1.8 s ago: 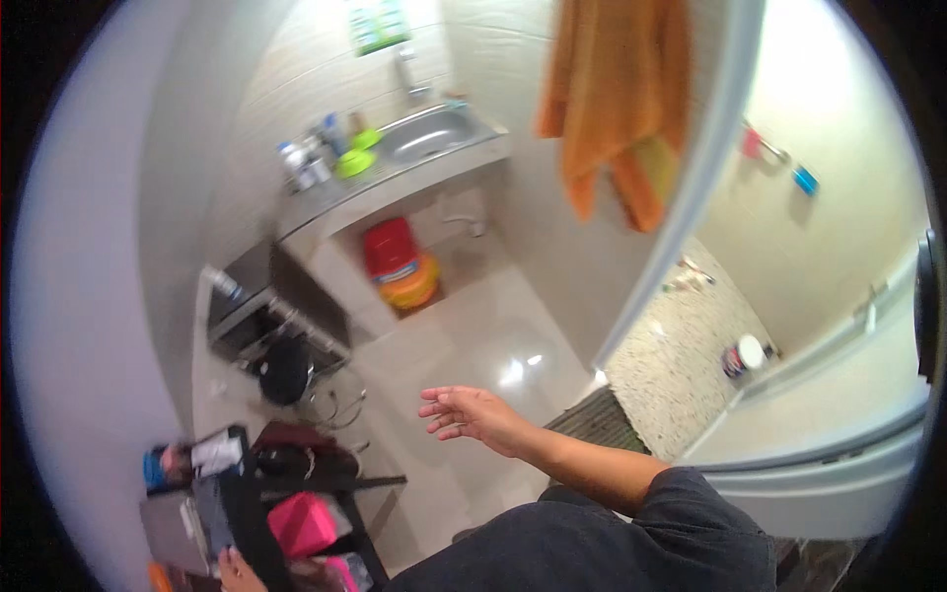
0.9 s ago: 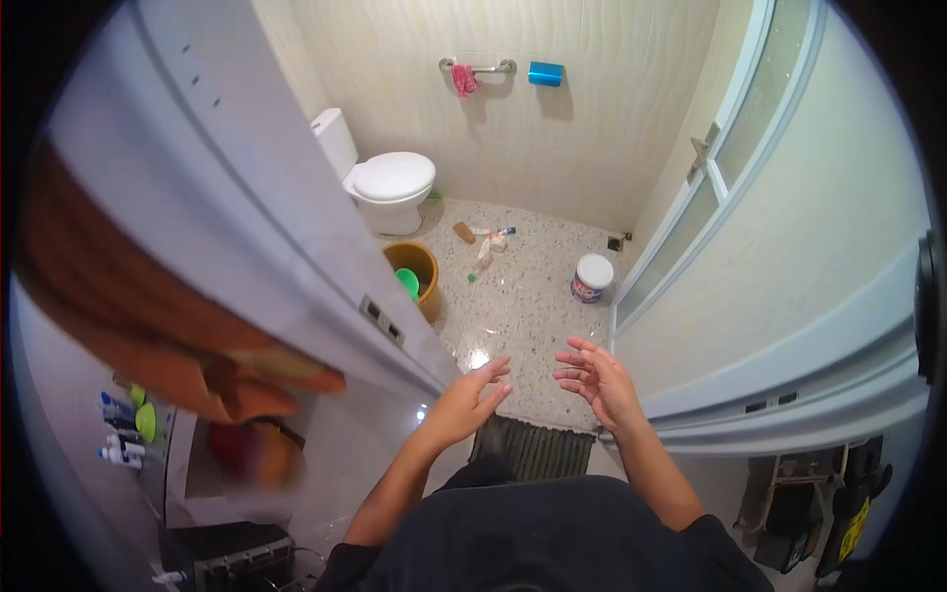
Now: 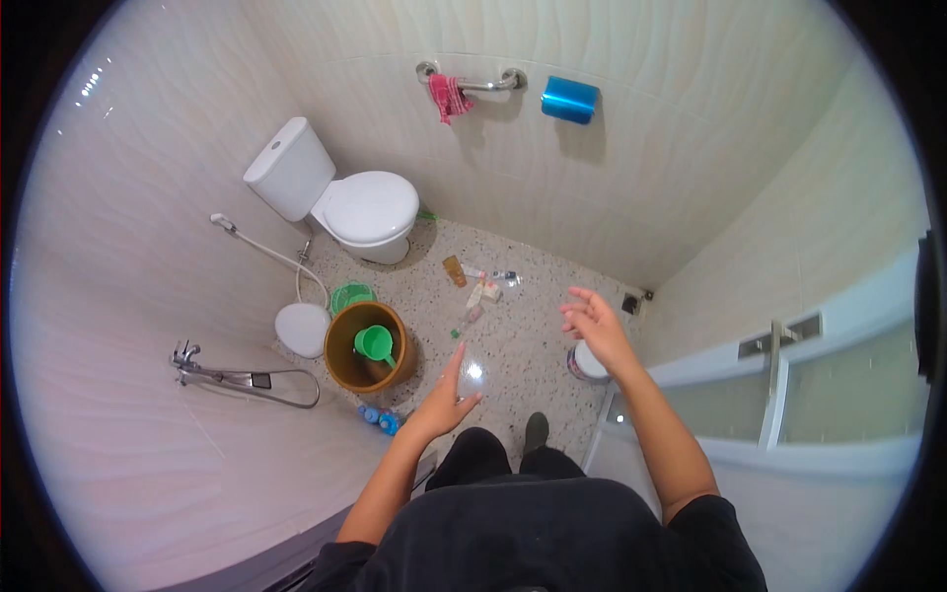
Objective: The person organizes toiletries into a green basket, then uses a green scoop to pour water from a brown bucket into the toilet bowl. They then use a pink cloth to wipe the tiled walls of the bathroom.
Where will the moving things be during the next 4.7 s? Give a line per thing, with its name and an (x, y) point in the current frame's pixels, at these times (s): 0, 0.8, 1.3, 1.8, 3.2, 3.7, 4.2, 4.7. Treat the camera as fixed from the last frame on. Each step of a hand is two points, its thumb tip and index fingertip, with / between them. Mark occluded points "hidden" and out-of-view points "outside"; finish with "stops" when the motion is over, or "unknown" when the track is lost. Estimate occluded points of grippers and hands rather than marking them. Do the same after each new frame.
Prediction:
green plastic basket: (352, 297) (352, 297) (352, 297) (352, 297) (445, 307) (436, 323) (429, 307) (429, 307)
left hand: (479, 400)/(459, 348) (425, 359)/(417, 359) (436, 321)/(438, 320) (440, 310)/(445, 310) (460, 304)/(443, 305) (434, 321)/(429, 309) (408, 331)/(401, 315) (407, 333)/(402, 317)
right hand: (570, 315)/(568, 292) (510, 230)/(507, 225) (448, 252)/(447, 252) (397, 298)/(393, 290) (474, 291)/(463, 290) (454, 299)/(445, 297) (443, 314)/(434, 302) (456, 316)/(448, 305)

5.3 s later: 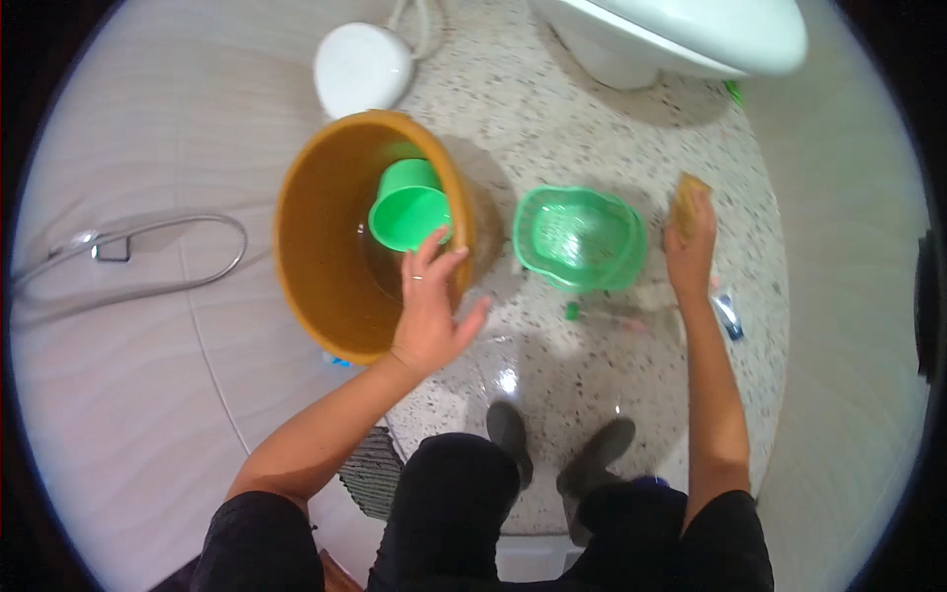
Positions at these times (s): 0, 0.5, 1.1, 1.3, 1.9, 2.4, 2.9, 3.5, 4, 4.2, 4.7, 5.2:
green water scoop: (410, 210) (410, 210) (364, 190) (301, 191) (529, 123) (749, 288) (727, 295) (753, 265) (771, 261) (766, 260) (788, 265) (783, 268)
clear bottle with green cap: (610, 317) (610, 317) (610, 317) (610, 317) (610, 317) (630, 303) (650, 289) (680, 252) (696, 254) (694, 255) (665, 229) (580, 199)
left hand: (480, 300)/(460, 250) (436, 247)/(392, 208) (330, 189)/(327, 186) (265, 216)/(270, 210) (398, 59)/(402, 15) (636, 327)/(648, 293) (644, 309)/(646, 273) (682, 262)/(675, 228) (713, 262)/(711, 221) (700, 273)/(705, 239) (675, 250)/(667, 205) (587, 210)/(577, 174)
right hand: (674, 223)/(694, 193) (608, 160)/(609, 122) (673, 166)/(670, 138) (657, 151)/(653, 121) (846, 260)/(707, 241) (745, 362)/(735, 352) (723, 389)/(729, 372) (744, 359)/(748, 338) (756, 357)/(763, 335) (754, 355)/(760, 333) (767, 352)/(760, 351) (765, 354)/(758, 359)

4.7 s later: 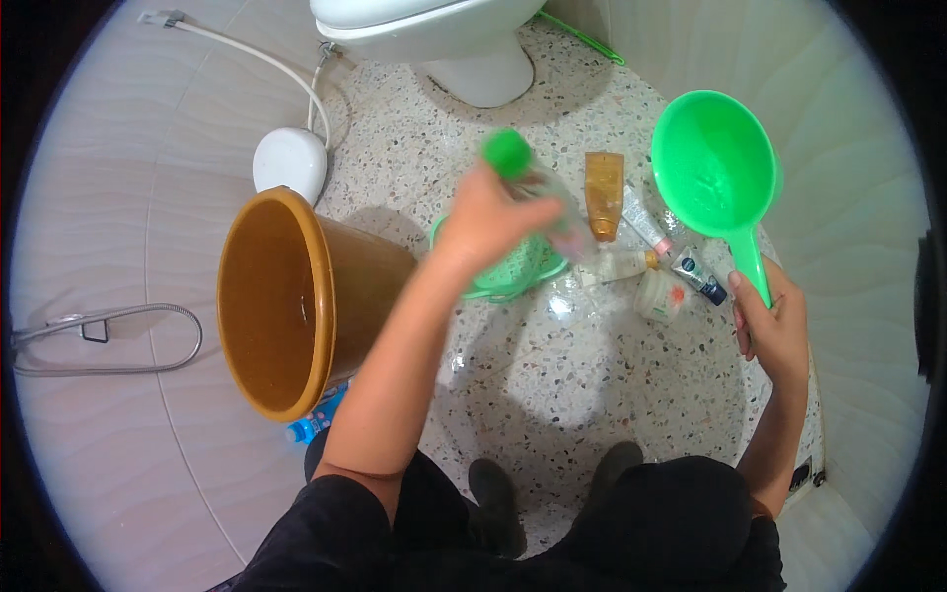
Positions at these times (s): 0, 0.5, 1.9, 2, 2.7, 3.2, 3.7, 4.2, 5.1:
green water scoop: (715, 164) (712, 172) (689, 188) (700, 185) (715, 170) (707, 157) (703, 171) (727, 174) (674, 189)
clear bottle with green cap: (539, 192) (484, 219) (498, 214) stops
amber tube: (604, 194) (604, 194) (610, 240) (618, 234) (607, 212) (419, 212) (453, 234) stops
cream tube with gold cap: (617, 266) (617, 266) (617, 266) (617, 266) (617, 266) (617, 266) (617, 266) (617, 266) (615, 235)
left hand: (554, 207)/(533, 169) (494, 228)/(472, 196) (609, 211)/(627, 228) (605, 218)/(627, 238) (599, 226)/(595, 213) (417, 217)/(417, 210) (435, 240)/(424, 233) (621, 272)/(616, 238) (613, 233)/(611, 226)
right hand: (738, 274)/(732, 281) (738, 278)/(734, 291) (713, 295)/(714, 272) (722, 294)/(721, 272) (743, 290)/(737, 289) (738, 269)/(734, 282) (735, 283)/(729, 286) (745, 282)/(739, 290) (703, 300)/(707, 273)

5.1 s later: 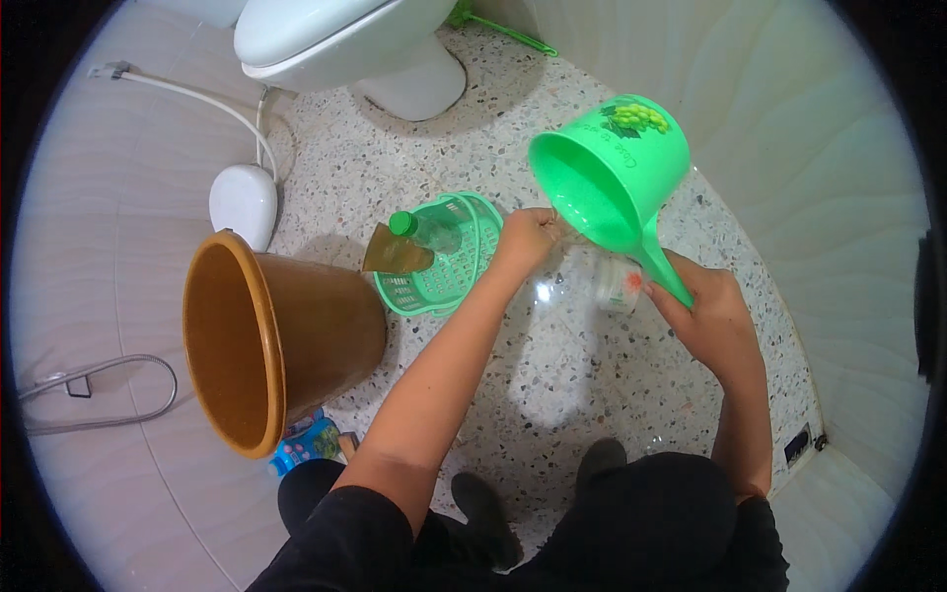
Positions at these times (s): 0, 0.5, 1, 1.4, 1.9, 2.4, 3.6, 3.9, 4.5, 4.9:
green water scoop: (610, 175) (619, 172) (652, 138) (642, 143) (652, 149) (695, 154) (606, 158) (653, 138) (624, 150) (562, 114)
cream tube with gold cap: (565, 231) (585, 231) (439, 187) (434, 215) (457, 218) (457, 228) stops
white tube with pink cap: (586, 213) (586, 213) (586, 213) (586, 213) (586, 213) (586, 213) (567, 237) (440, 244) (425, 265) (419, 266)
left hand: (562, 229)/(560, 223) (578, 244)/(590, 231) (422, 188)/(410, 173) (421, 216)/(412, 209) (451, 227)/(444, 212) (595, 226)/(613, 207) (558, 253)/(559, 232) (418, 257)/(425, 228) (412, 269)/(406, 261) (362, 319)/(351, 285)
right hand: (655, 287)/(658, 259) (669, 290)/(666, 258) (694, 258)/(692, 266) (688, 258)/(684, 264) (692, 259)/(690, 265) (721, 269)/(718, 272) (662, 291)/(661, 254) (697, 272)/(695, 233) (677, 276)/(672, 239) (641, 245)/(637, 210)

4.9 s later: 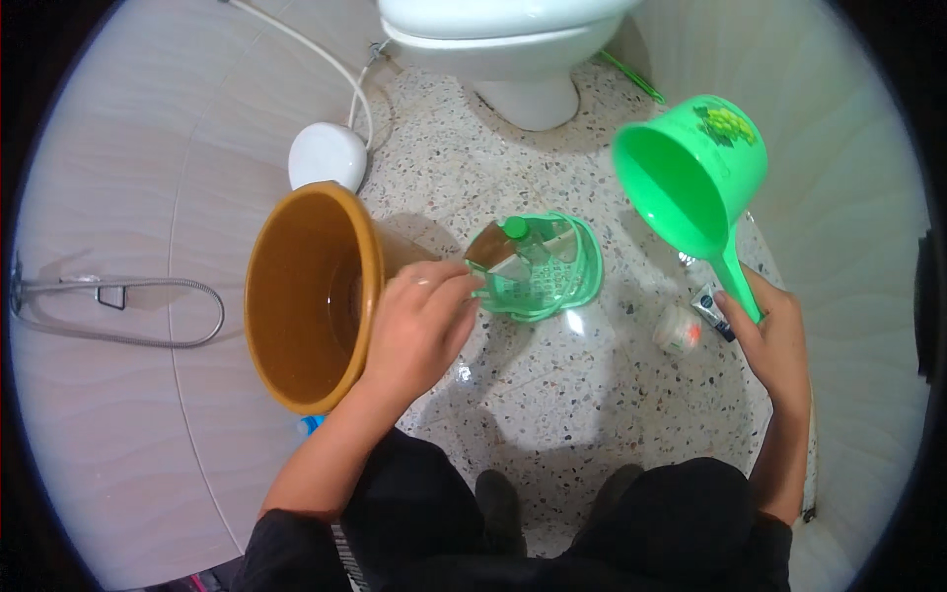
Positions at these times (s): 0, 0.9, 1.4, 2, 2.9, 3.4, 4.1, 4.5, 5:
green water scoop: (690, 175) (346, 307) (243, 176) (757, 281) (710, 282) (710, 269) (714, 257) (720, 261) (763, 260)
white jar with orange mark: (679, 330) (679, 330) (679, 330) (679, 331) (652, 298) (657, 314) (517, 271) (538, 274) (552, 275)
left hand: (469, 306)/(472, 272) (441, 293)/(423, 248) (429, 301)/(415, 267) (663, 359)/(676, 299) (662, 317)/(638, 270) (664, 286)/(658, 292) (526, 273)/(497, 254) (549, 293)/(519, 247) (553, 275)/(534, 261)
right hand: (727, 299)/(727, 270) (361, 308)/(378, 304) (325, 160)/(368, 183) (780, 375)/(788, 355) (733, 371)/(743, 345) (742, 364)/(754, 336) (748, 347)/(753, 324) (753, 348)/(757, 326) (781, 344)/(783, 328)

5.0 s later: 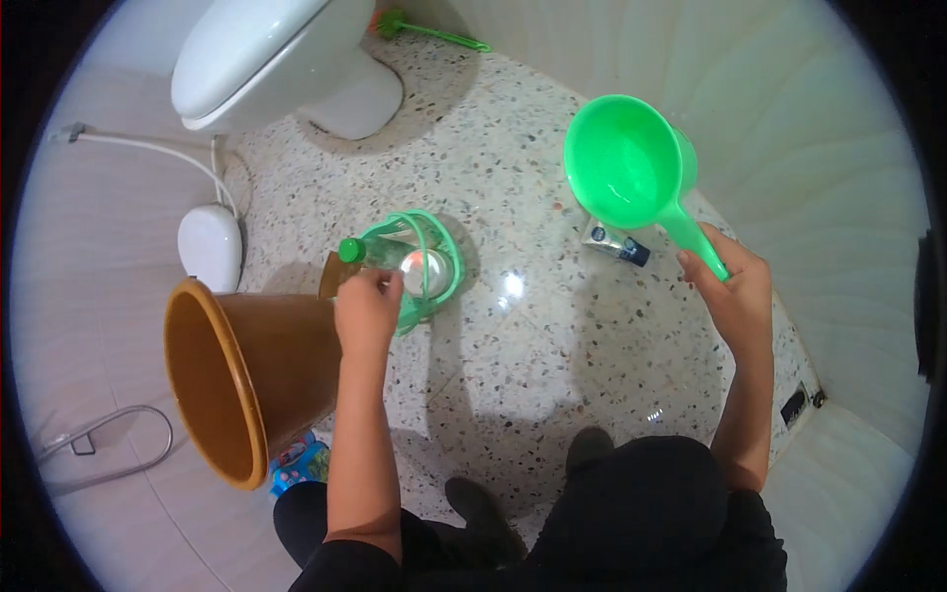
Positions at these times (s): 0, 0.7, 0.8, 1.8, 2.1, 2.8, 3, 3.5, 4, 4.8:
green water scoop: (627, 163) (618, 193) (596, 205) (554, 202) (546, 196) (454, 181) (161, 294) (230, 391) stops
dark blue and silver tube: (616, 243) (572, 282) (540, 264) (524, 259) (485, 286) (358, 307) (348, 313) stops
left hand: (409, 276)/(389, 269) (562, 291)/(563, 266) (548, 282)/(539, 260) (528, 274)/(542, 253) (478, 299)/(482, 273) (387, 335)/(367, 307) (385, 385)/(368, 346) (398, 363)/(379, 325) (430, 398)/(408, 359) outside
right hand: (687, 253)/(684, 232) (684, 283)/(685, 265) (668, 293)/(669, 270) (639, 297)/(637, 264) (632, 292)/(627, 257) (571, 285)/(560, 246) (252, 388)/(235, 327) (201, 392)/(210, 365) (438, 260)/(463, 255) unknown

